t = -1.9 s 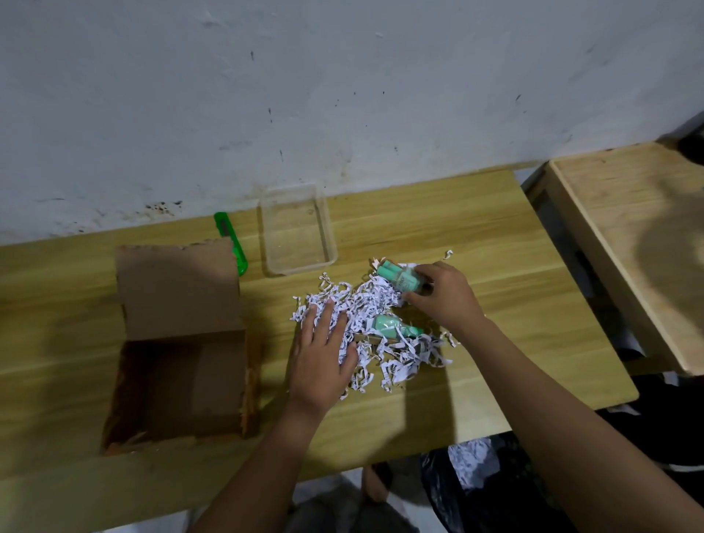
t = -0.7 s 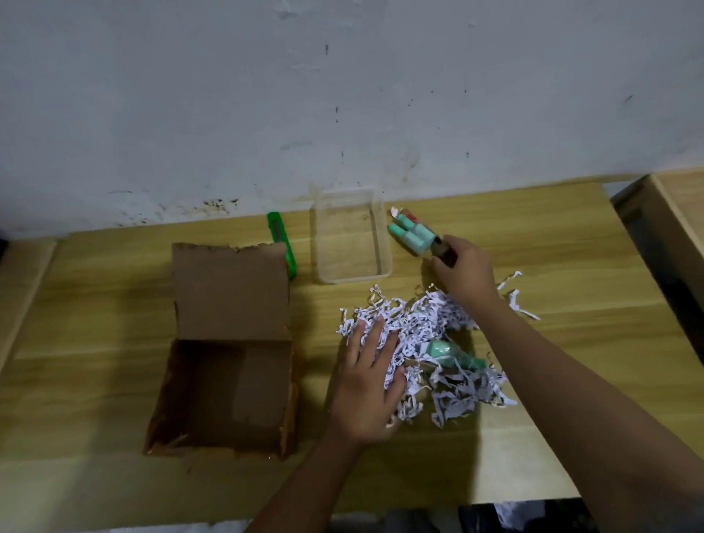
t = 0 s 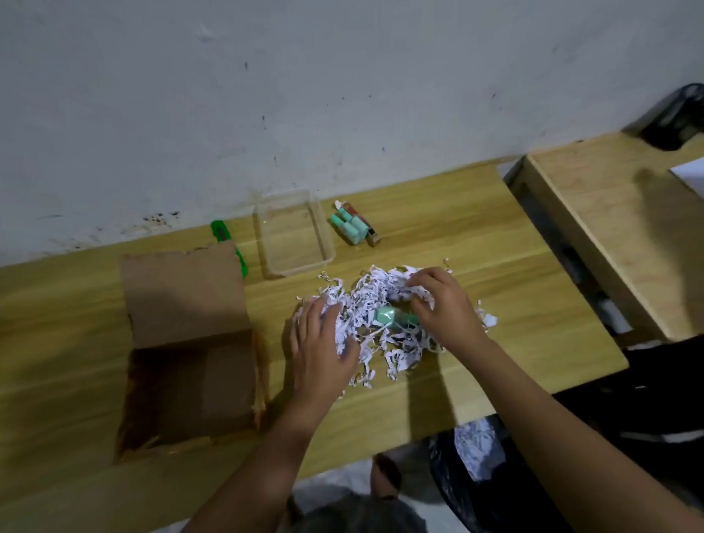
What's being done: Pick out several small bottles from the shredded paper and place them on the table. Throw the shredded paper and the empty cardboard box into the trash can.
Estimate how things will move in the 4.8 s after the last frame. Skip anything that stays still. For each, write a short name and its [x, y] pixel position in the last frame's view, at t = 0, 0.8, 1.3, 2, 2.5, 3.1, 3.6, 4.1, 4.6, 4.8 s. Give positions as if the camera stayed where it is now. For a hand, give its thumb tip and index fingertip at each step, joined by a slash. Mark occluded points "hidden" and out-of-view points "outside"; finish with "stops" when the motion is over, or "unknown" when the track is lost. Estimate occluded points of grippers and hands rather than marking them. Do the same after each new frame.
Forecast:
mint-green bottle bundled with a long brown box: [393, 318] [391, 320] [419, 301] [398, 215] [393, 213] stops
pile of white shredded paper: [380, 316] [380, 316] [380, 316] [380, 316] [380, 316] [380, 316] [384, 325] [368, 340] [453, 352] [557, 395]
left hand: [350, 337]/[342, 308] [353, 355]/[345, 315] [357, 353]/[346, 313] [357, 352]/[349, 321] [357, 352]/[348, 320] [358, 348]/[347, 312] [375, 356]/[352, 294] [363, 336]/[351, 324] [460, 346]/[452, 323] [589, 398]/[568, 365]
right hand: [414, 295]/[407, 284] [413, 318]/[408, 299] [440, 305]/[441, 293] [412, 212]/[414, 210] [410, 215]/[411, 211] [395, 275]/[390, 276] [406, 370]/[429, 289] [389, 339]/[376, 313] [505, 372]/[492, 340] [634, 452]/[622, 407]

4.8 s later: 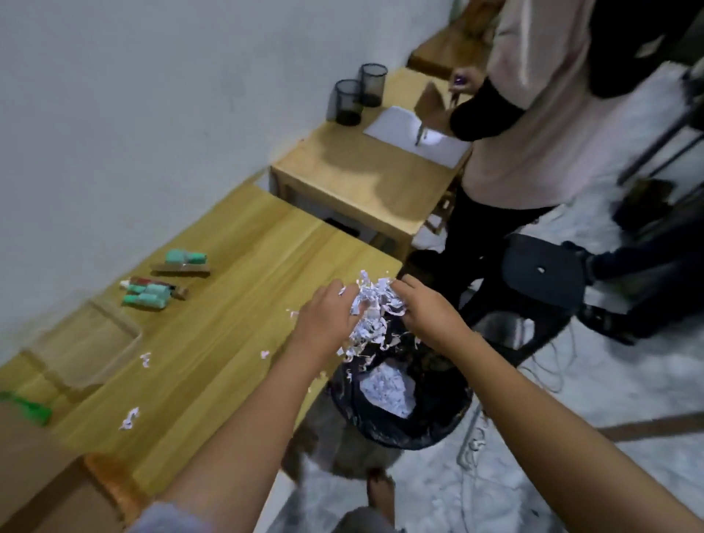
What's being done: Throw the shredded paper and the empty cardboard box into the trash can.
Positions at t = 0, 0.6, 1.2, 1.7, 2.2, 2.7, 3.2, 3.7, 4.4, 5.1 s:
pile of white shredded paper: [372, 311] [421, 350] [384, 391] stops
left hand: [365, 298]/[350, 287] [439, 336]/[426, 313] [344, 317]/[343, 311] [169, 399]/[124, 413] [190, 351]/[148, 355] [250, 325]/[239, 305] [212, 374]/[191, 364] [217, 363]/[197, 350] [308, 324]/[295, 304] [131, 399]/[112, 378]
right hand: [406, 310]/[388, 290] [455, 341]/[449, 317] [357, 300]/[358, 274] [268, 396]/[306, 317] [258, 348]/[267, 295] [269, 313]/[261, 294] [225, 332]/[221, 312] [283, 333]/[279, 334] [414, 308]/[430, 290] [235, 341]/[234, 314]

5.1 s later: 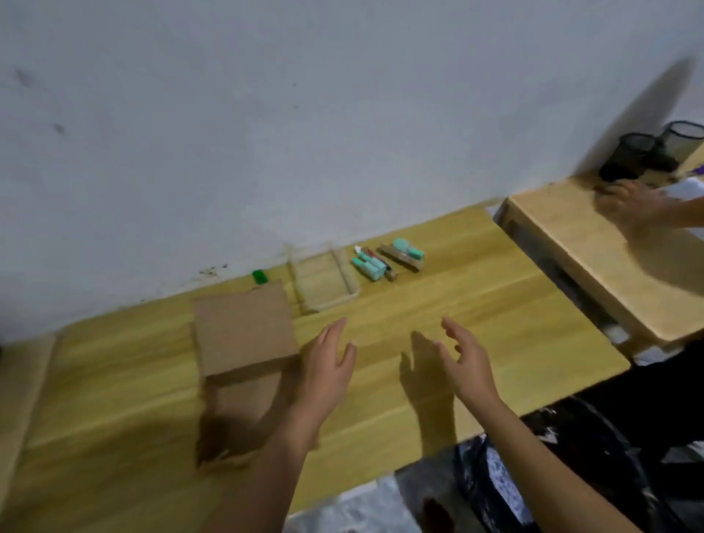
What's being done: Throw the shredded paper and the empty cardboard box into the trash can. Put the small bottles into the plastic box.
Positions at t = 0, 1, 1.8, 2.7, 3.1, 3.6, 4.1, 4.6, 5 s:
bundle of small mint-green bottles with a red-brown tube: [372, 265] [372, 265] [372, 265] [372, 265] [372, 265] [369, 262] [370, 258] [345, 261] [330, 279]
mint-green bottle bundled with a long brown box: [404, 254] [404, 254] [404, 254] [404, 254] [402, 252] [380, 247] [377, 245] [353, 243] [333, 259]
open brown cardboard box: [251, 376] [579, 381] [612, 497] hidden hidden hidden hidden hidden hidden
left hand: [351, 338]/[344, 315] [520, 376]/[515, 346] [620, 464]/[593, 440] [334, 271]/[324, 264] [300, 277]/[288, 270] [301, 275]/[295, 267] stops
right hand: [431, 341]/[438, 317] [637, 428]/[655, 397] [698, 524]/outside [449, 293]/[453, 281] [407, 254]/[409, 237] [369, 253]/[385, 231] [360, 263]/[386, 230] [339, 266]/[362, 225] [328, 289]/[332, 241]

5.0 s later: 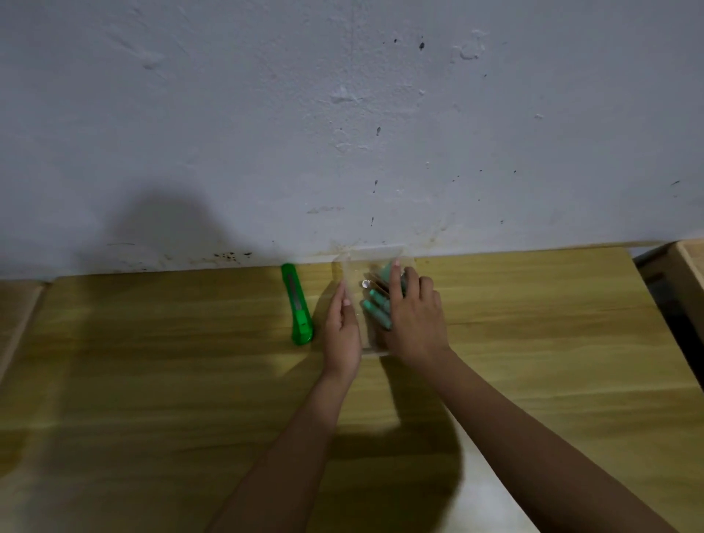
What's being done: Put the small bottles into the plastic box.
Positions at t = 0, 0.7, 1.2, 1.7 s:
bundle of small mint-green bottles with a red-brown tube: [381, 307] [372, 306] [368, 294] [367, 294]
right hand: [374, 326]/[397, 260] [364, 322]/[391, 270] [358, 306]/[397, 263] [360, 305]/[397, 269]

